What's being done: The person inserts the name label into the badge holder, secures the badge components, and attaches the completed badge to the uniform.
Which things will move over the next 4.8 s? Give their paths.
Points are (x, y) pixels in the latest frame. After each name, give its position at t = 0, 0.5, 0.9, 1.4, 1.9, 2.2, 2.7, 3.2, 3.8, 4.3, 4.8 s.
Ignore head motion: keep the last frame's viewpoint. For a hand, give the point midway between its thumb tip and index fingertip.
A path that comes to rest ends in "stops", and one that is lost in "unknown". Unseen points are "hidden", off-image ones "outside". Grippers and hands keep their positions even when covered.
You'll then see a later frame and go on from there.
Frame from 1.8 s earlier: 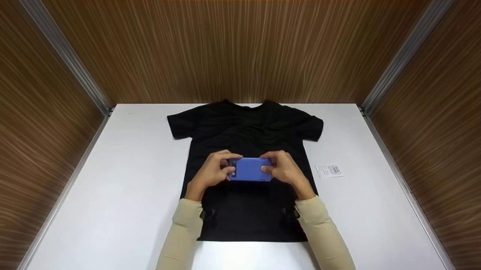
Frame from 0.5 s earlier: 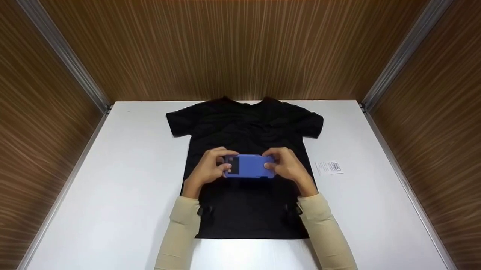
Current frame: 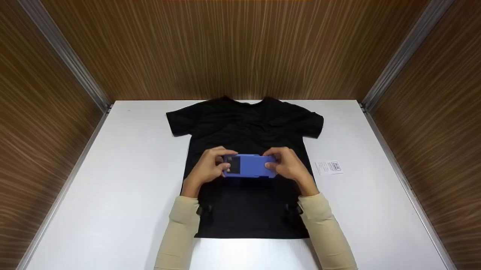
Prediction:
blue badge holder frame with clear window: (238, 165) (238, 166) (237, 166) (235, 165) (229, 161) stops
solid blue badge holder back cover: (258, 167) (258, 167) (258, 167) (260, 165) (264, 165) (266, 166) (263, 173) (258, 178) stops
left hand: (236, 159) (236, 159) (235, 159) (233, 158) (224, 155) stops
right hand: (268, 160) (269, 161) (269, 161) (272, 160) (275, 159) (276, 161) (272, 167) (267, 173) stops

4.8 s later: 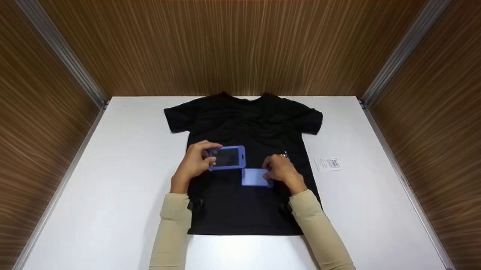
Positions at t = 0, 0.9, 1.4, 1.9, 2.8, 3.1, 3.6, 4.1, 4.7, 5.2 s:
white printed name label: (328, 164) (328, 164) (328, 164) (328, 164) (328, 164) (328, 164) (328, 164) (328, 164) (322, 157) (321, 152)
right hand: (268, 171) (277, 164) (294, 158) (310, 155) (332, 153) (335, 153) (334, 155) (336, 156) (336, 152) (333, 144)

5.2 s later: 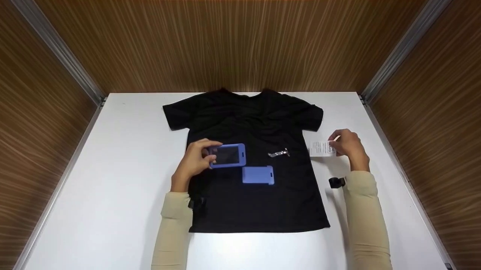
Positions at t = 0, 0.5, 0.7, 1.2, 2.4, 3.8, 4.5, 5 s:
blue badge holder frame with clear window: (227, 155) (228, 155) (228, 156) (229, 156) (233, 158) (236, 159) stops
white printed name label: (322, 149) (316, 145) (314, 145) (306, 146) (285, 153) (273, 152) (270, 153) (267, 153)
left hand: (222, 150) (223, 150) (223, 150) (224, 151) (228, 152) (231, 152) stops
right hand: (334, 141) (328, 138) (325, 138) (318, 138) (296, 145) (285, 145) (282, 145) (279, 146)

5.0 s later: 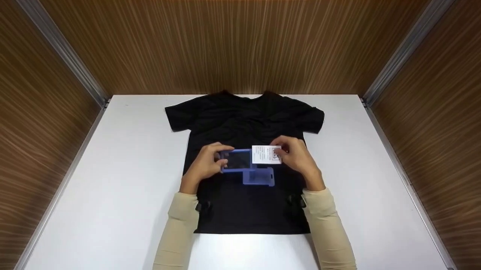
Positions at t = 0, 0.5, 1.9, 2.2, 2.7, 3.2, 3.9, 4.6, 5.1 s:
white printed name label: (267, 154) (260, 157) (245, 161) (244, 161) (242, 160) (241, 159) (237, 158) (232, 155) (232, 156)
right hand: (279, 147) (272, 149) (258, 153) (256, 153) (256, 152) (257, 150) (259, 152) (268, 160) (271, 166)

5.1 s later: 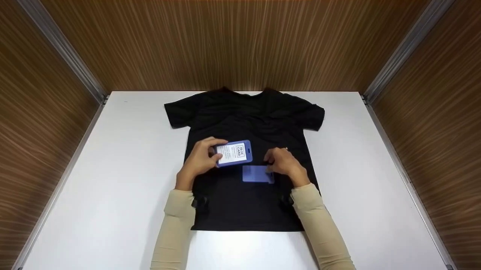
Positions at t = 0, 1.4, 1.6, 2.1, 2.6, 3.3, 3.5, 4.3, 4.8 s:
solid blue badge holder back cover: (259, 174) (257, 178) (258, 174) (264, 163) (268, 156) (272, 147) (272, 147) (267, 150) (264, 152)
right hand: (271, 164) (270, 172) (271, 167) (274, 154) (279, 145) (285, 137) (286, 136) (279, 139) (276, 141)

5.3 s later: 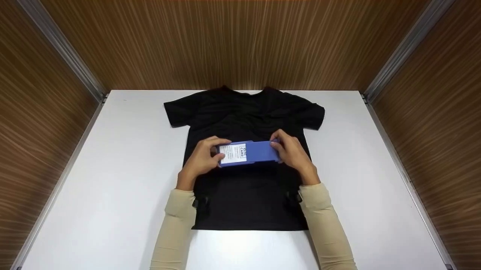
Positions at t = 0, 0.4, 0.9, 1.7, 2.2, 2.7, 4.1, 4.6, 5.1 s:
solid blue badge holder back cover: (264, 151) (263, 152) (260, 154) (257, 151) (257, 151) (257, 151) (254, 154) stops
right hand: (275, 140) (274, 141) (271, 142) (272, 141) (273, 142) (272, 142) (269, 144) stops

